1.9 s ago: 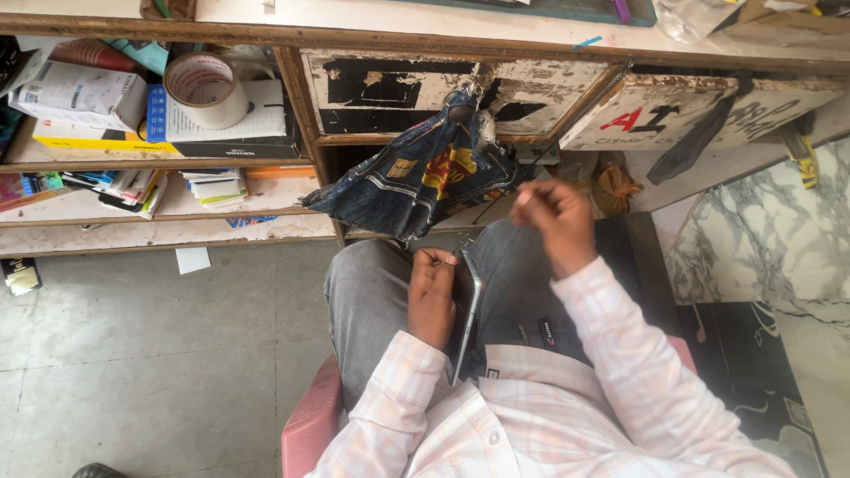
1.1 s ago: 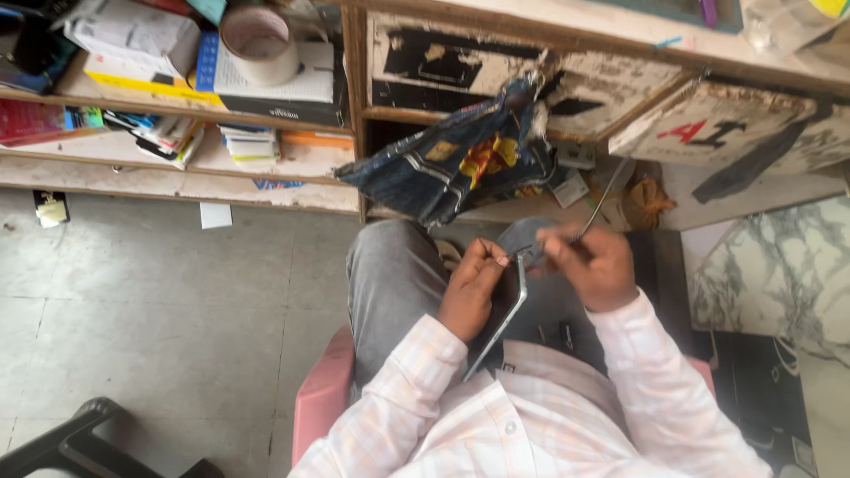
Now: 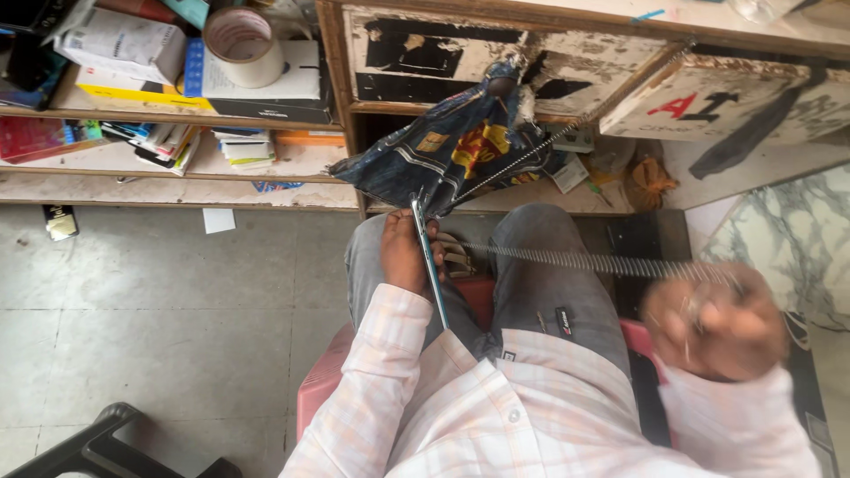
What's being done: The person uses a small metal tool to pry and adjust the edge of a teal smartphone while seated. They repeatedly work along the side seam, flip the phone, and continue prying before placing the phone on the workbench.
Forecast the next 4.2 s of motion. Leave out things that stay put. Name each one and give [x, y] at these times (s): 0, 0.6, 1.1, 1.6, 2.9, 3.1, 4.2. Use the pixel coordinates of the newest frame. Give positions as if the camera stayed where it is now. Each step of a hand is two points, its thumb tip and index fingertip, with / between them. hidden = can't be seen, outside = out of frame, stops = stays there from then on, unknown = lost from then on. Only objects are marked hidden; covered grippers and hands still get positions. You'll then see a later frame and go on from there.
teal smartphone: [430, 263] [470, 286] [476, 285] stops
small metal pin tool on coiled cord: [697, 285] [509, 265] [508, 266] [496, 268] stops
left hand: [405, 211]/[415, 215] [439, 235]/[450, 238] stops
right hand: [725, 316]/[713, 326] [509, 273]/[499, 261] [499, 271]/[493, 269] [488, 274]/[482, 273] [483, 279]/[481, 274] stops

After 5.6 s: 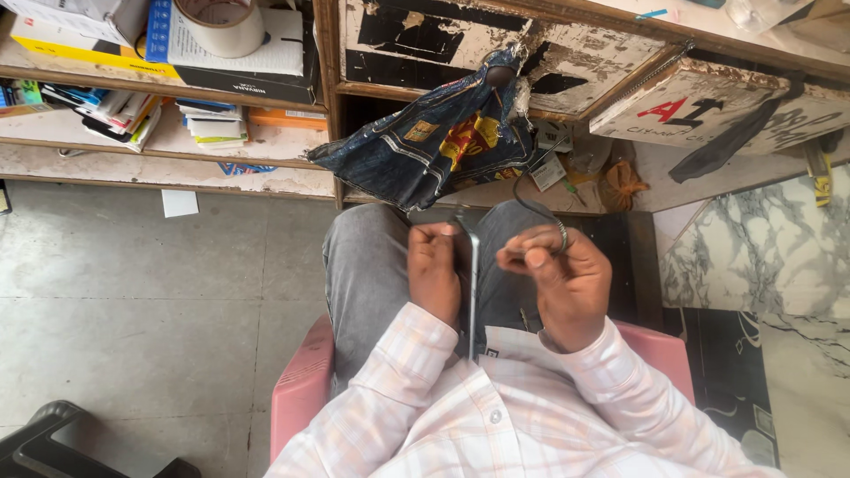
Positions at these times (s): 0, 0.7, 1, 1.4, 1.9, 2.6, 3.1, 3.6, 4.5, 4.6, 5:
small metal pin tool on coiled cord: [525, 252] [485, 270] [485, 270] [486, 268] [485, 263] [481, 266] [482, 274] stops
left hand: [445, 231]/[449, 230] [427, 236]/[433, 236] [425, 235]/[433, 235] [429, 238]/[433, 236] [432, 238]/[436, 239] stops
right hand: [535, 256]/[527, 249] [481, 281]/[478, 273] [480, 282]/[477, 273] [484, 276]/[482, 269] [486, 275]/[481, 266] [481, 279]/[479, 268] stops

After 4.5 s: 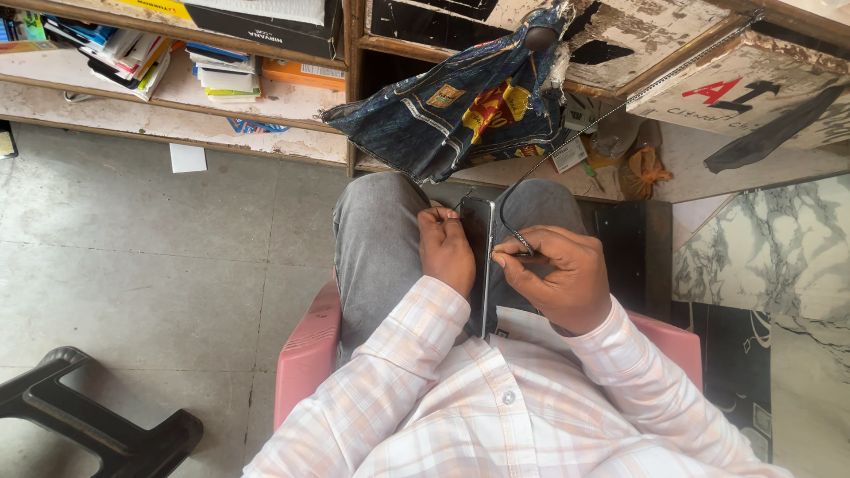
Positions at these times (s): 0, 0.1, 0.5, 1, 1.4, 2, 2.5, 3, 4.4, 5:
small metal pin tool on coiled cord: [505, 252] [505, 253] [503, 253] [504, 253] [498, 263] [493, 273] [492, 267] stops
right hand: [503, 260]/[504, 248] [501, 261]/[505, 248] [501, 263]/[503, 248] [502, 260]/[507, 246] [494, 271]/[502, 258] [489, 273]/[495, 262] stops

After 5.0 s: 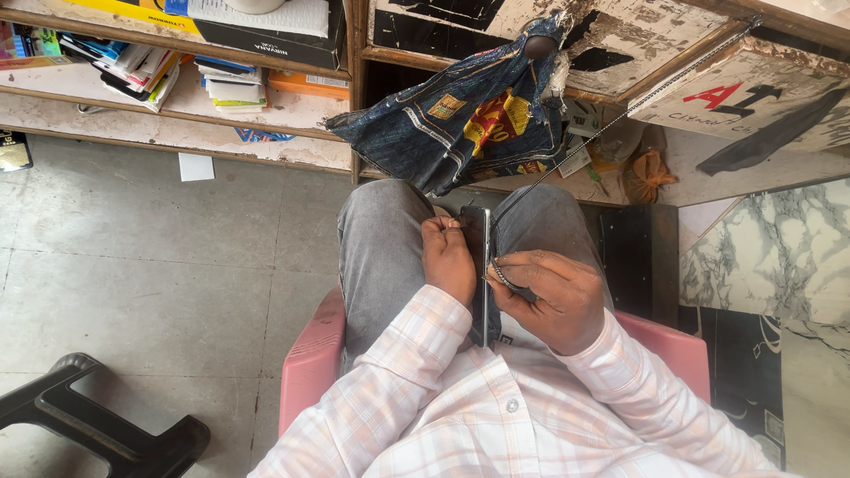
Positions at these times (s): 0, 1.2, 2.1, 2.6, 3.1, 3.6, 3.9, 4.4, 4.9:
small metal pin tool on coiled cord: [495, 271] [494, 271] [496, 271] [498, 272] [509, 261] [512, 259] [512, 261] stops
right hand: [489, 280]/[503, 271] [490, 279]/[503, 270] [491, 280]/[505, 271] [492, 281]/[507, 271] [512, 272]/[514, 258] [513, 272]/[515, 258] [512, 271]/[516, 261] [512, 269]/[519, 261] [505, 268]/[517, 265]

